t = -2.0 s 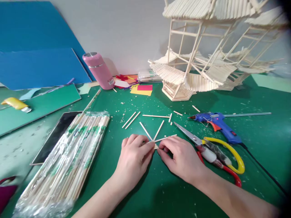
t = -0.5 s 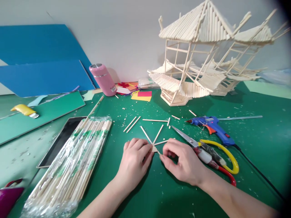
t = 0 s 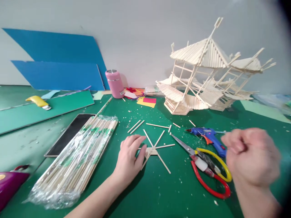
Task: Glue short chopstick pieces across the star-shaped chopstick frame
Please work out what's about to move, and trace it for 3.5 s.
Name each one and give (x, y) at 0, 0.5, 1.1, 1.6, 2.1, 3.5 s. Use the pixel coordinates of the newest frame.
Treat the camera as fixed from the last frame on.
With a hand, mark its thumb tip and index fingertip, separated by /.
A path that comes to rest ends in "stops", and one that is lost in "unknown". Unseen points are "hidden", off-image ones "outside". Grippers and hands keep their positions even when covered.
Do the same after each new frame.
long wooden chopstick: (103, 108) (103, 108) (103, 108) (103, 108) (103, 108) (191, 151)
long wooden chopstick: (104, 108) (104, 108) (104, 108) (104, 108) (104, 108) (192, 152)
left hand: (145, 147)/(148, 139) (140, 142)/(142, 141) (127, 122)/(128, 126) (152, 122)/(153, 123) (127, 116)/(125, 118) (158, 168)/(162, 176)

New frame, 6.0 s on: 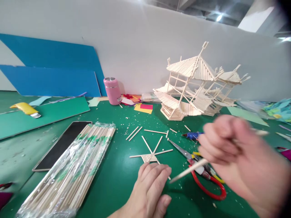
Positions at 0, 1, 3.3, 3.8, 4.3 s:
long wooden chopstick: (214, 157) (151, 126) (155, 129) stops
left hand: (169, 200)/(173, 174) (149, 165)/(154, 171) (148, 162)/(153, 165) (148, 162)/(153, 164) (149, 162)/(153, 162)
right hand: (220, 118)/(219, 138) (154, 128)/(150, 127) (191, 167)/(181, 157) unknown

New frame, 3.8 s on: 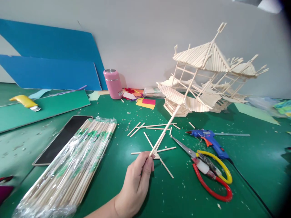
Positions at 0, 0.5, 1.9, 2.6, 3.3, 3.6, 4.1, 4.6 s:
long wooden chopstick: (165, 131) (163, 131) (167, 132) (164, 124) (149, 122) (154, 124) (147, 124) (179, 141)
left hand: (150, 160)/(156, 162) (151, 160)/(156, 161) (152, 159)/(156, 159) (158, 151)/(163, 157) (155, 146)/(156, 156) (157, 148)/(157, 162) (149, 146)/(150, 146) (153, 152)/(156, 149)

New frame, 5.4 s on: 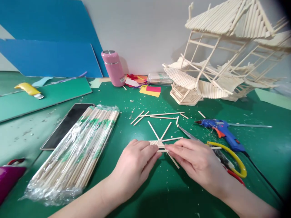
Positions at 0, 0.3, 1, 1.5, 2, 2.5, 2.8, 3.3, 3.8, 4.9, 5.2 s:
left hand: (158, 153)/(159, 155) (147, 147)/(150, 148) (153, 153)/(160, 151) (153, 152)/(157, 144) (156, 152)/(159, 144) (155, 151)/(158, 145) (155, 150)/(158, 144) stops
right hand: (173, 153)/(163, 149) (177, 149)/(170, 147) (177, 151)/(170, 146) (179, 152)/(173, 152) (177, 151)/(172, 151) (176, 151)/(171, 151) (176, 151)/(170, 151) (176, 150)/(170, 151) (173, 150)/(168, 150) (168, 149)/(164, 150) (169, 149)/(165, 150)

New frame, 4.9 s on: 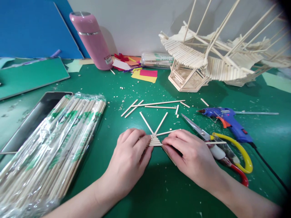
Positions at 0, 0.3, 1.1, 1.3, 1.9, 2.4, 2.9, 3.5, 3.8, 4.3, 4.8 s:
red and yellow handled scissors: (217, 150) (217, 150) (217, 150) (217, 150) (219, 150) (224, 152) (218, 172) (202, 175) (199, 178) (200, 182) (201, 184)
long wooden chopstick: (188, 144) (188, 145) (205, 155) (206, 155) (176, 77) (190, 115) (191, 92) (228, 110) (240, 113) (254, 123) hidden
left hand: (152, 145)/(153, 141) (151, 145)/(154, 141) (160, 157)/(166, 152) (160, 160)/(167, 158) (148, 130)/(151, 131) (157, 133)/(160, 137) (154, 143)/(159, 148) (163, 157)/(167, 167) (164, 160)/(169, 169) (164, 165)/(171, 175) (175, 187)/(184, 196)
right hand: (167, 145)/(162, 146) (167, 146)/(163, 146) (172, 156)/(166, 155) (172, 159)/(166, 157) (233, 159)/(228, 144) (225, 162)/(225, 146) (207, 181)/(209, 151) (195, 183)/(198, 153) (193, 189)/(195, 156) (194, 187)/(193, 159) (200, 190)/(192, 161)

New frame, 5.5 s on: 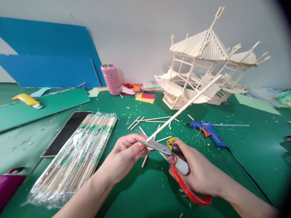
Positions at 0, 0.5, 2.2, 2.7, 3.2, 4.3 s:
red and yellow handled scissors: (178, 163) (172, 154) hidden hidden (202, 191) (206, 207)
long wooden chopstick: (182, 110) (175, 98) (229, 172) (232, 155) (211, 140) (245, 179)
left hand: (146, 144)/(148, 145) (139, 138)/(142, 137) (174, 190)/(182, 211) (189, 184)/(195, 208) (171, 168)/(177, 178) (181, 191)/(187, 217)
right hand: (173, 163)/(172, 155) (167, 160)/(166, 145) unknown

